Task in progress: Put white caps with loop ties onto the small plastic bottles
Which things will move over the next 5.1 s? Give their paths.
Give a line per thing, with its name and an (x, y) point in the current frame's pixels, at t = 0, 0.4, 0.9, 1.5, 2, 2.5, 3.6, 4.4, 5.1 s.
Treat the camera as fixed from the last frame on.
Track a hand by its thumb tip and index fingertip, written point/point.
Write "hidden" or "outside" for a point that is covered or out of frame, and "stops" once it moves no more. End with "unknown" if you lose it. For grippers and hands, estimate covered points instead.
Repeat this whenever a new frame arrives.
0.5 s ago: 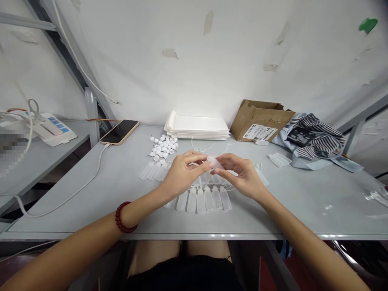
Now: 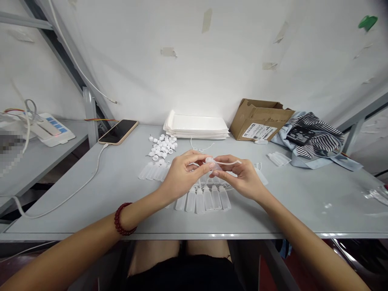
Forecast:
small translucent plastic bottle: (214, 166) (214, 168) (220, 165) (237, 176) (238, 190) (235, 196) stops
white loop tie: (224, 163) (221, 160) (231, 153) (243, 161) (239, 174) hidden hidden hidden hidden
left hand: (214, 163)/(217, 162) (214, 165)/(215, 178) (220, 175)/(224, 156) (237, 188)/(240, 169) (240, 205)/(239, 185) (240, 211)/(229, 190) (238, 210)/(228, 190) (183, 152)/(185, 156) (187, 158)/(186, 163)
right hand: (214, 173)/(213, 165) (214, 174)/(207, 161) (221, 166)/(217, 157) (248, 159)/(243, 146) (243, 182)/(242, 184) (240, 186)/(234, 188) (238, 185)/(233, 189) (267, 150)/(264, 148) (275, 157)/(274, 154)

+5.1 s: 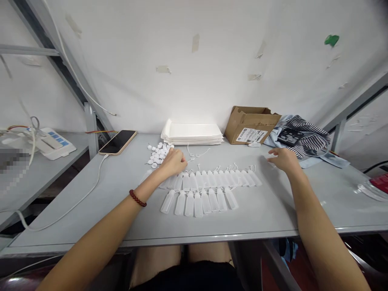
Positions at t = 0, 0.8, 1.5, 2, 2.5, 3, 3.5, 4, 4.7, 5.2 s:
small translucent plastic bottle: hidden hidden (232, 156) (221, 161) (221, 162) (219, 169) (216, 171) (220, 186) (242, 205) (240, 203)
white loop tie: hidden (187, 134) (212, 155) (208, 162) (208, 168) (227, 161) (228, 157) (223, 170) (247, 193) (243, 191)
left hand: (184, 164)/(184, 169) (185, 139)/(185, 142) (209, 160)/(208, 161) (210, 162)/(210, 164) (212, 167)/(212, 170) (223, 179)/(225, 154) (219, 182)/(221, 163) (227, 200)/(223, 183) (247, 212)/(236, 202) (243, 210)/(231, 197)
right hand: (267, 158)/(266, 156) (262, 159)/(263, 158) (229, 159)/(228, 149) (224, 165)/(220, 153) (223, 166)/(218, 159) (223, 167)/(217, 161) (227, 171)/(222, 155) (229, 170)/(227, 173) (248, 147)/(248, 159) (250, 147)/(250, 156)

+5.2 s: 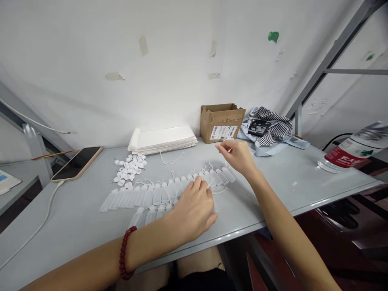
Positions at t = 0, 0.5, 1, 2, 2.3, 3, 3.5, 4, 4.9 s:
small translucent plastic bottle: hidden hidden hidden hidden hidden (186, 150) (172, 164) stops
white loop tie: hidden hidden hidden (144, 180) (143, 178) (152, 150) (160, 153) (158, 157) (163, 164)
left hand: (217, 213)/(206, 201) (187, 179)/(185, 183) (142, 176)/(147, 176) (137, 183)/(136, 188) (139, 177)/(141, 181) (151, 156)/(154, 154) (159, 161)/(162, 160) (161, 161)/(164, 160) (164, 166)/(166, 161)
right hand: (218, 146)/(220, 154) (241, 149)/(240, 147) (244, 153)/(240, 150) (242, 154)/(240, 150) (240, 152)/(239, 148) (183, 153)/(179, 142) (170, 168)/(161, 162) (169, 168)/(157, 164) (164, 170)/(163, 163)

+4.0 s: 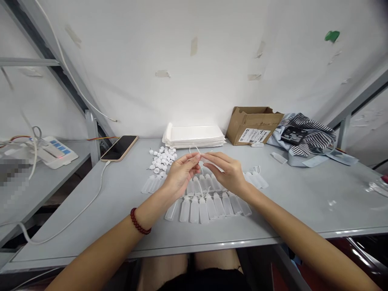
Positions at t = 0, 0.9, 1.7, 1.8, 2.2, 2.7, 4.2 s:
small translucent plastic bottle: (208, 160) (207, 162) (213, 157) (213, 156) (211, 159) (210, 163) (215, 165)
small translucent plastic bottle: (279, 158) (279, 158) (279, 158) (279, 158) (279, 158) (279, 158) (246, 144)
white loop tie: (198, 151) (202, 158) hidden hidden hidden hidden hidden
left hand: (202, 155)/(201, 155) (203, 161)/(205, 156) (209, 167)/(212, 161) (208, 167)/(211, 164) (211, 168)/(212, 154) (214, 170)/(216, 154) (199, 154)/(201, 155)
right hand: (208, 163)/(199, 158) (205, 164)/(202, 157) (215, 153)/(214, 149) (215, 153)/(214, 148) (214, 154)/(212, 150) (214, 161)/(209, 161) (243, 149)/(238, 142)

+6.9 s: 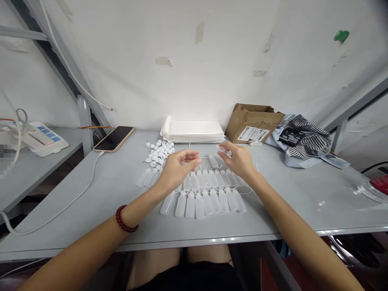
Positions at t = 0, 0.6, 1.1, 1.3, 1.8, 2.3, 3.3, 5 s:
small translucent plastic bottle: (256, 144) (256, 144) (256, 144) (256, 144) (258, 143) (257, 146) (207, 163) (205, 163)
left hand: (202, 159)/(200, 154) (196, 157)/(195, 151) (185, 153)/(188, 149) (179, 151)/(187, 149) (188, 152)/(190, 156) (188, 150)/(191, 152) (201, 157)/(202, 160) (169, 158)/(175, 158)
right hand: (220, 153)/(218, 148) (220, 155)/(218, 153) (239, 143)/(236, 143) (257, 144)/(251, 140) (260, 149)/(253, 141) (256, 148)/(251, 145) (206, 166)/(202, 157) (206, 165)/(200, 159)

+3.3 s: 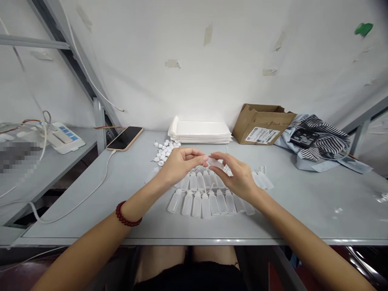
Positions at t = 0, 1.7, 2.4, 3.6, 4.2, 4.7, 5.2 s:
white bottle cap: hidden hidden (202, 161) (207, 159) (209, 163) stops
left hand: (209, 157)/(209, 160) (176, 157)/(182, 158) (202, 159)/(201, 156) (208, 158)/(207, 150) (211, 164)/(210, 162) (213, 164)/(210, 158) (211, 160)/(208, 170)
right hand: (213, 166)/(210, 157) (213, 166)/(207, 160) (211, 167)/(206, 161) (214, 166)/(208, 161) (213, 166)/(213, 162) (217, 157)/(214, 157) (216, 166)/(216, 163)

